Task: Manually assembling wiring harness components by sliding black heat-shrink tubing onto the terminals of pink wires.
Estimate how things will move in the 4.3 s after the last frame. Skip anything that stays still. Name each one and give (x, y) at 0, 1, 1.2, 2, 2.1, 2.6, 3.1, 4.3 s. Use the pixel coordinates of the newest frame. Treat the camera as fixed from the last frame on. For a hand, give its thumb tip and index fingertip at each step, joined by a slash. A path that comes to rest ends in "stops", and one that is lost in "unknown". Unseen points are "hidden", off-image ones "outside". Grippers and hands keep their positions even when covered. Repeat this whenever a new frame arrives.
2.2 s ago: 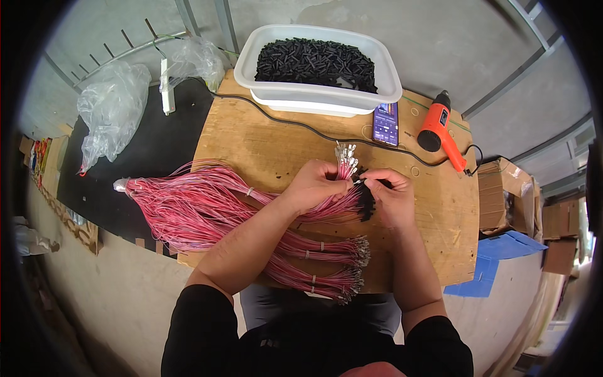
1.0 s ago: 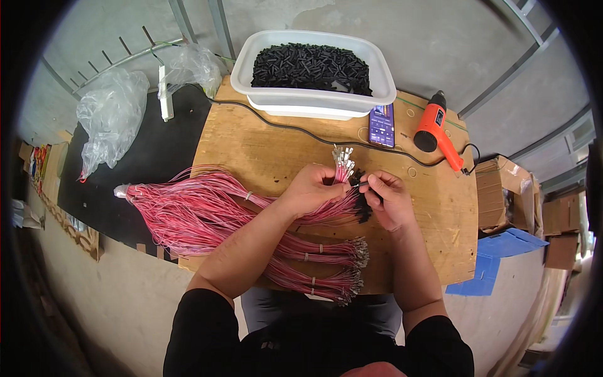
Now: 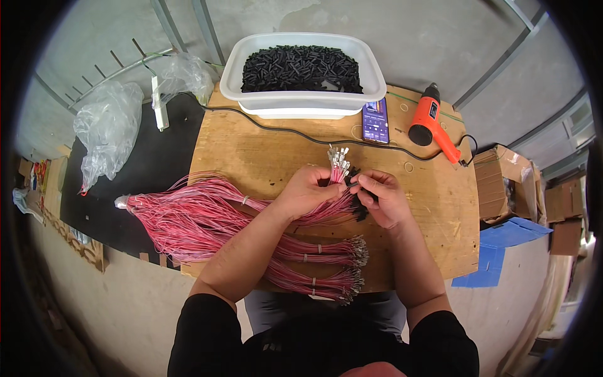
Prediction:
handful of black heat-shrink tubes: (372, 197) hidden hidden (395, 182) (395, 182) (381, 189) (375, 179) (378, 181)
right hand: (363, 176)/(356, 179) (356, 178)/(353, 179) (355, 179)/(353, 179) (394, 164)/(393, 155) (394, 163)/(392, 154) (377, 167)/(370, 164) (360, 178)/(358, 171) (362, 177)/(358, 171)

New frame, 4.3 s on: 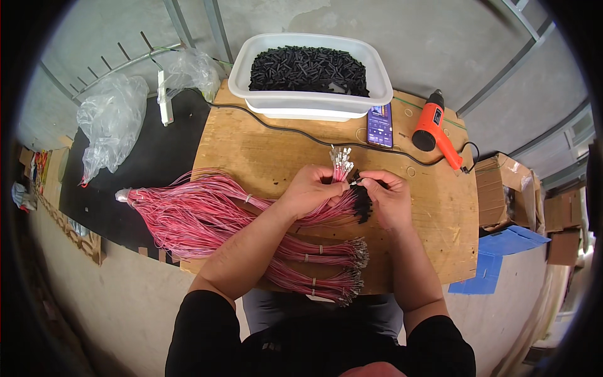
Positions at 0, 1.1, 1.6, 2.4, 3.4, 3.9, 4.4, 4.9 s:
right hand: (365, 180)/(361, 174) (371, 175)/(364, 174) (367, 177)/(360, 177) (367, 177)/(359, 178) (359, 179)/(357, 178) (359, 178)/(358, 180) (388, 169)/(387, 163) (399, 169)/(396, 159)

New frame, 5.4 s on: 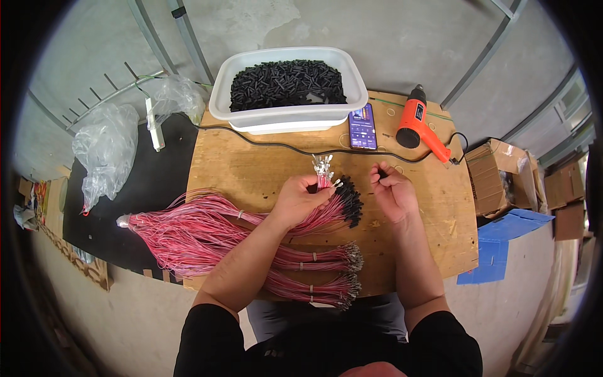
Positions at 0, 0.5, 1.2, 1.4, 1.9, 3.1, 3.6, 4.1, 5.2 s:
black heat-shrink tube: (382, 173) (378, 176) (366, 172) (365, 171) (349, 179) (346, 183) (344, 185) (347, 185) hidden
right hand: (381, 177)/(380, 164) (381, 163)/(373, 161) (371, 168)/(366, 165) (370, 170)/(362, 166) (358, 178)/(354, 172) (352, 187)/(349, 179) (349, 186)/(347, 179) (357, 178)/(351, 178) (369, 171)/(364, 164)

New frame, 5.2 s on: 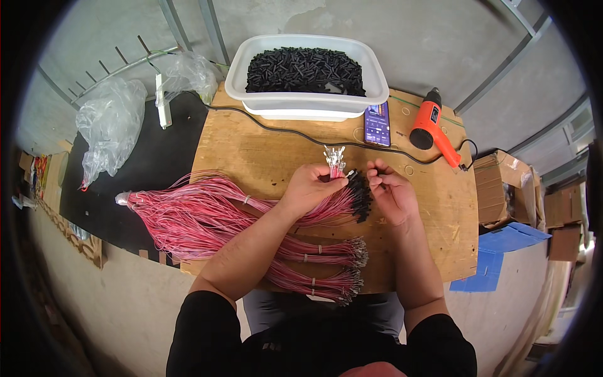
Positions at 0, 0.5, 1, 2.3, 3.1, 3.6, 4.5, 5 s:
black heat-shrink tube: hidden hidden (381, 166) (356, 175) (357, 180) (359, 177) (356, 183) (354, 185)
right hand: (382, 167)/(376, 160) (382, 167)/(381, 161) (387, 165)/(382, 162) (363, 179)/(361, 171) (362, 178)/(359, 173) (365, 175)/(363, 171) (367, 175)/(360, 176) (363, 177)/(357, 178)

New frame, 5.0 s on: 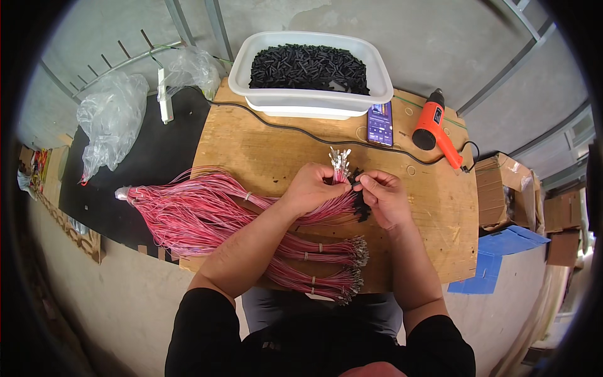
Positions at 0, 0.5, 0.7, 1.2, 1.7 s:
right hand: (365, 177)/(359, 177) (368, 172)/(366, 167) (361, 177)/(358, 171) (364, 178)/(362, 175) (387, 168)/(383, 158)

